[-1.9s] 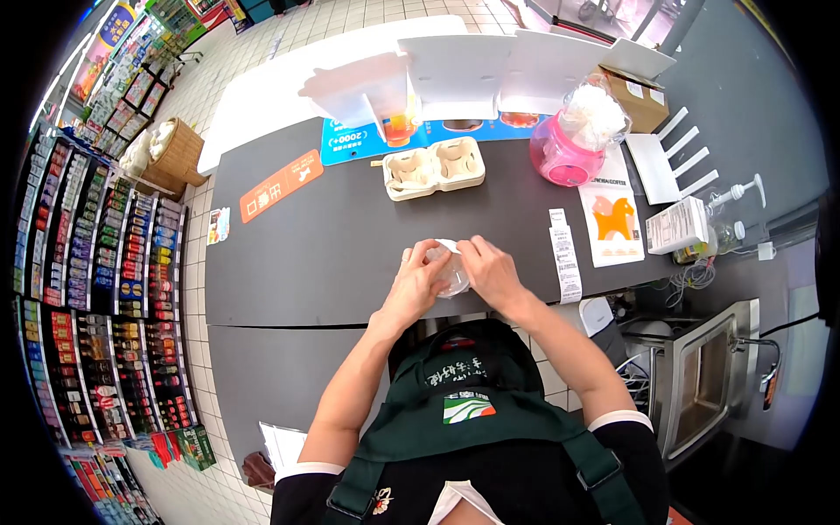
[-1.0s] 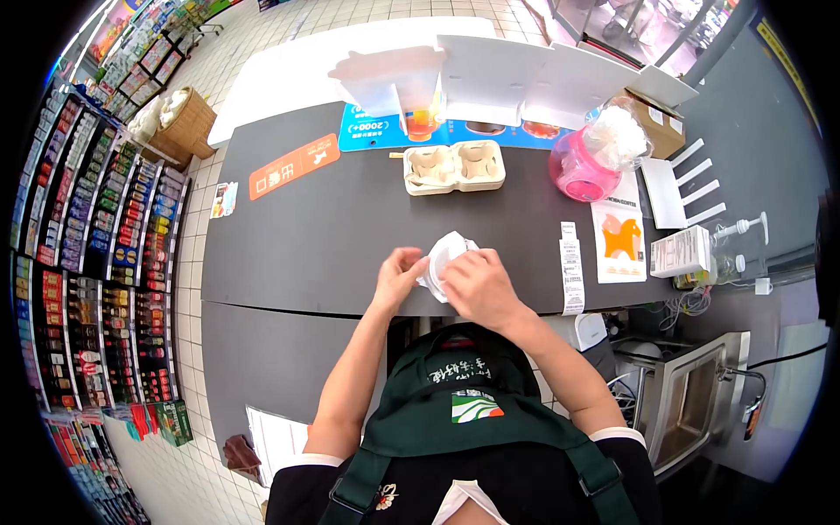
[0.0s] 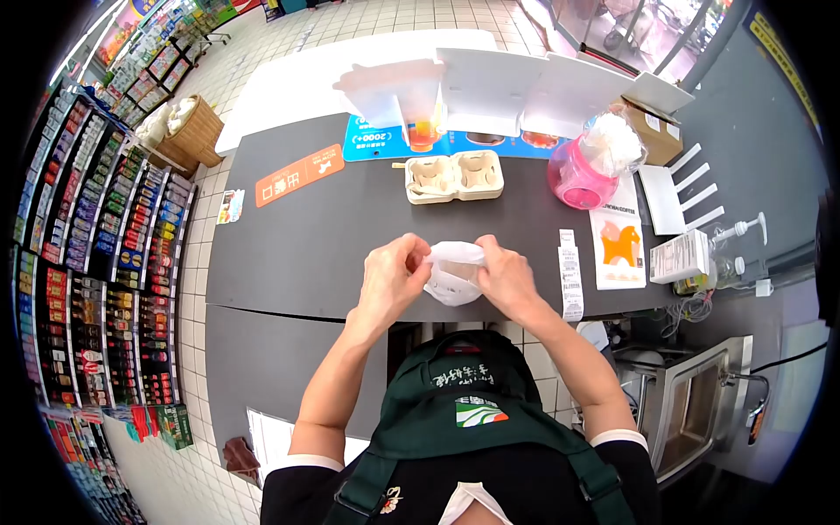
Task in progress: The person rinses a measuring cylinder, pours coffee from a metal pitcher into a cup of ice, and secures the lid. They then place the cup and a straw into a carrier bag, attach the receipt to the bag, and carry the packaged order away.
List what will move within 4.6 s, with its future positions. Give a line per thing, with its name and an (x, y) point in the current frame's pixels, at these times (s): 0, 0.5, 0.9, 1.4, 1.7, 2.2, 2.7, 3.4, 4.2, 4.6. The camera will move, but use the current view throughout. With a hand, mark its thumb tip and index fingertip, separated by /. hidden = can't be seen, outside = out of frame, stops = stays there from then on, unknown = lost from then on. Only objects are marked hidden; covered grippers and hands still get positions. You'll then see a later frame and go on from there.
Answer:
white carrier bag with orange logo: (454, 273) (457, 275) (461, 267) (472, 260) (460, 255) (463, 232) stops
paper-wrapped straw: hidden hidden hidden hidden hidden hidden hidden hidden (651, 132) (677, 134)
left hand: (424, 260)/(421, 257) (403, 245)/(410, 237) (424, 279)/(433, 252) (444, 261)/(443, 244) (419, 241)/(425, 233) (421, 211)/(421, 205) (412, 210)/(406, 199) (457, 300)/(454, 301) (446, 400)/(444, 399) (436, 431)/(435, 429)
right hand: (485, 263)/(482, 245) (501, 259)/(503, 245) (502, 274)/(502, 258) (518, 272)/(519, 254) (510, 257)/(520, 250) (516, 216)/(531, 214) (600, 188)/(600, 180) (624, 146)/(631, 144) (671, 102)/(669, 90) (715, 97)/(715, 87)

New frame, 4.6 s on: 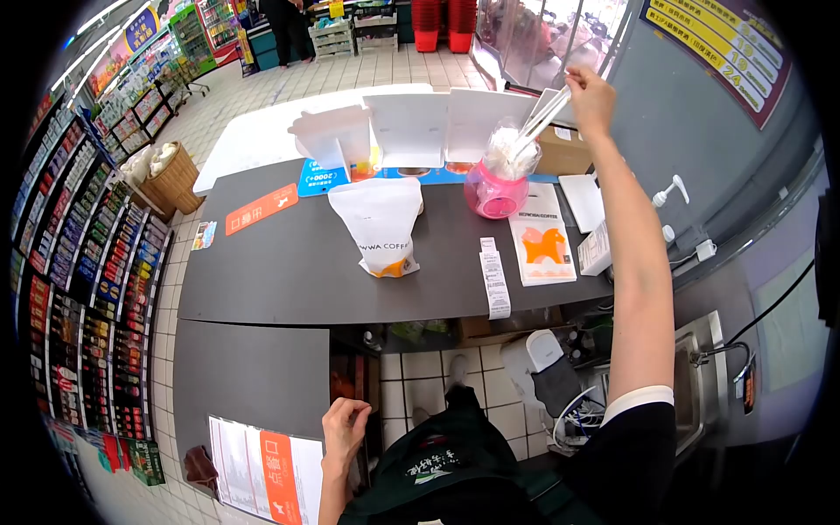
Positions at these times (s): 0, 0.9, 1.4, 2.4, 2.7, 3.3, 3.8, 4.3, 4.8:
paper-wrapped straw: (543, 118) (522, 146) (506, 219) (454, 302) (478, 345) (454, 409) (463, 413) (465, 413) (454, 414)
left hand: (366, 409)/(364, 406) (421, 348)/(418, 342) (524, 249)/(524, 237) (457, 318)/(466, 324) (418, 401)/(416, 402) (341, 432)/(339, 433) (349, 431)/(342, 431) stops
right hand: (570, 76)/(570, 68) (543, 101)/(531, 81) (498, 162)/(484, 147) (455, 303)/(447, 299) (486, 319)/(484, 331) (450, 395)/(453, 402) (460, 398)/(463, 406) (461, 399)/(463, 406) (451, 400)/(454, 407)

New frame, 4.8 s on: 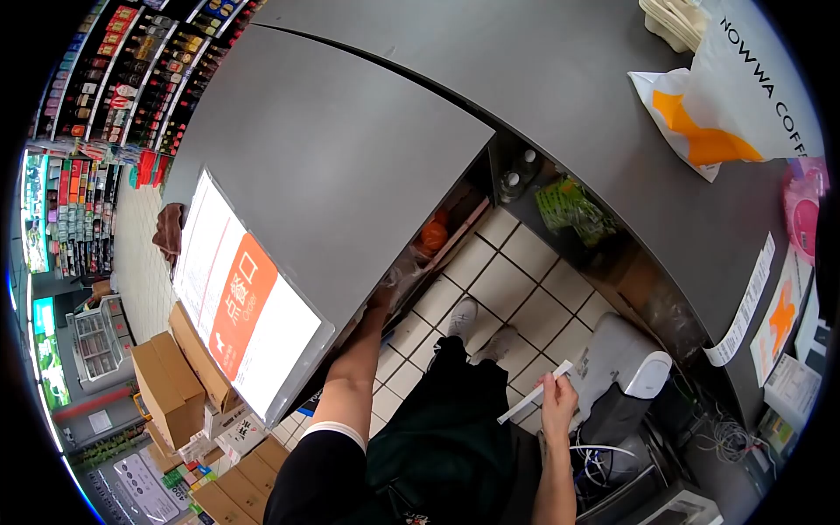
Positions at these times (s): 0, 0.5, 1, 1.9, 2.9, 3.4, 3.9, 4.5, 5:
white carrier bag with orange logo: (738, 92) (738, 92) (738, 92) (738, 92) (738, 92) (738, 92) (738, 92) (739, 89) (748, 116)
paper-wrapped straw: (534, 394) (545, 382) (564, 447) (720, 475) hidden hidden hidden hidden hidden
white paper napkin: hidden hidden (490, 394) (697, 497) hidden hidden hidden hidden hidden
left hand: (392, 275)/(380, 266) (350, 316)/(345, 309) (436, 412)/(430, 369) (655, 472)/(679, 436) unknown
right hand: (549, 374)/(542, 383) (548, 364)/(537, 371) (524, 465)/(541, 458) unknown

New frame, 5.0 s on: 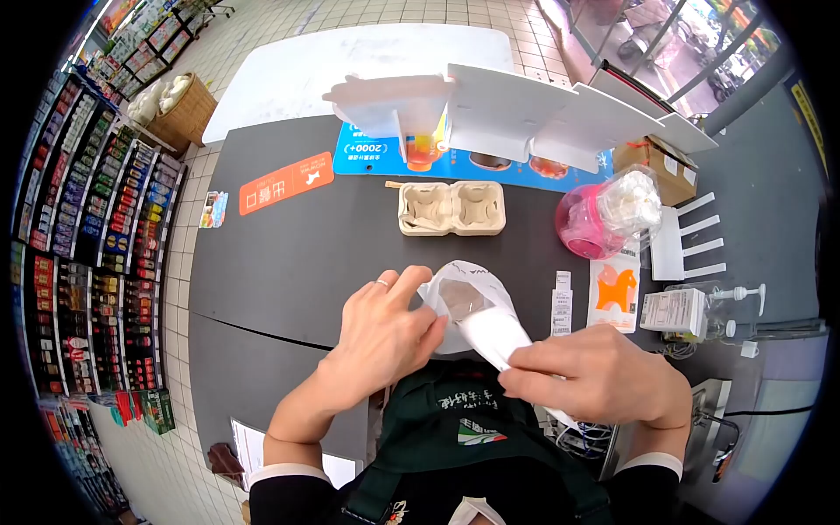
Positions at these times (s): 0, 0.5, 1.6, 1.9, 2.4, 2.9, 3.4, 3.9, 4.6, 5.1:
white carrier bag with orange logo: (462, 302) (453, 310) (449, 271) (457, 281) (462, 289) (461, 288) (475, 294) (454, 299) (455, 286) (451, 285)
paper-wrapped straw: (532, 374) (476, 287) hidden hidden hidden hidden hidden hidden hidden hidden
white paper napkin: (497, 337) (468, 293) hidden hidden hidden hidden hidden hidden hidden hidden
left hand: (440, 321)/(421, 324) (427, 310)/(444, 292) (422, 304)/(443, 261) (405, 289)/(434, 266) (447, 279)/(456, 249) (410, 257)/(412, 258) (471, 297)/(469, 281) (482, 282)/(479, 283) (417, 261)/(412, 267) (411, 262)/(407, 243)
right hand: (535, 388)/(524, 383) (473, 298)/(483, 293) (428, 296)/(439, 288) (498, 314)/(518, 308) (520, 299)/(529, 281) (529, 302)/(540, 294) (529, 297)/(541, 291) (497, 288)/(497, 265) (479, 293)/(489, 276) (478, 291)/(483, 281)

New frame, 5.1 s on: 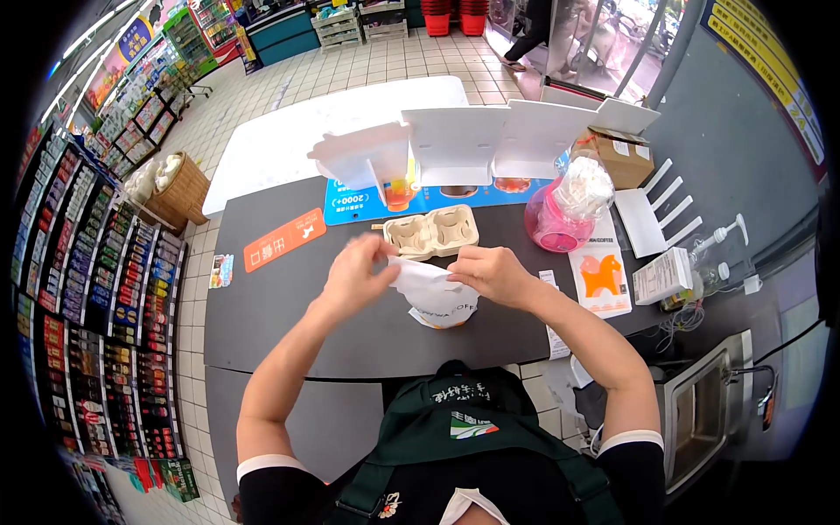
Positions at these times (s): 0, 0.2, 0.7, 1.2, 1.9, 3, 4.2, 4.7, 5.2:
white carrier bag with orange logo: (437, 293) (448, 300) (439, 299) (441, 297) (455, 292) (428, 291) (418, 294) (426, 296) (426, 302)
printed paper receipt: (554, 322) (554, 322) (554, 322) (554, 322) (558, 315) (483, 290) (450, 293) (446, 288) (453, 286)
left hand: (394, 268)/(388, 254) (440, 280)/(442, 254) (433, 270)/(427, 279) (438, 266)/(430, 275) (447, 269)/(441, 270) (450, 266)/(448, 269) (446, 271)/(449, 270) (445, 261)/(447, 263) (441, 275)/(450, 257)
right hand: (453, 281)/(457, 272) (451, 273)/(451, 274) (447, 273)/(453, 266) (451, 268)/(456, 269) (540, 280)/(550, 282) (487, 279)/(481, 282) (466, 271)/(461, 246) (464, 262)/(475, 259) (464, 260)/(464, 261)

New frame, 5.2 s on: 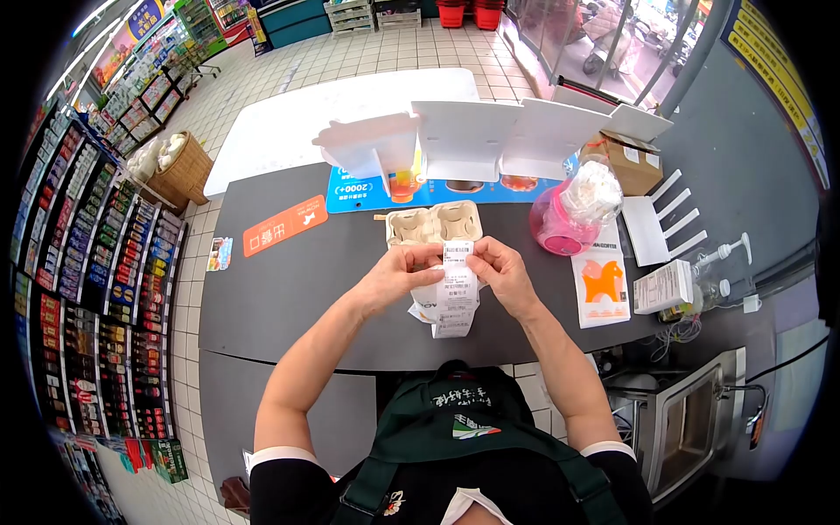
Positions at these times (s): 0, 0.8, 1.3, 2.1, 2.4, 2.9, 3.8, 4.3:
printed paper receipt: (457, 289) (463, 290) (457, 287) (460, 288) (460, 284) (460, 296) (464, 304) (467, 297)
left hand: (443, 273)/(454, 255) (449, 266)/(450, 264) (452, 264)/(447, 269) (451, 266)/(445, 271) (445, 262)/(441, 260) (451, 268)/(453, 258) (460, 283)/(449, 279) (473, 278)/(459, 273)
right hand: (468, 259)/(467, 260) (470, 265)/(470, 266) (470, 260)/(473, 264) (470, 264)/(472, 265) (469, 253)/(473, 247) (472, 270)/(468, 255) (465, 285)/(472, 283) (478, 268)/(468, 234)

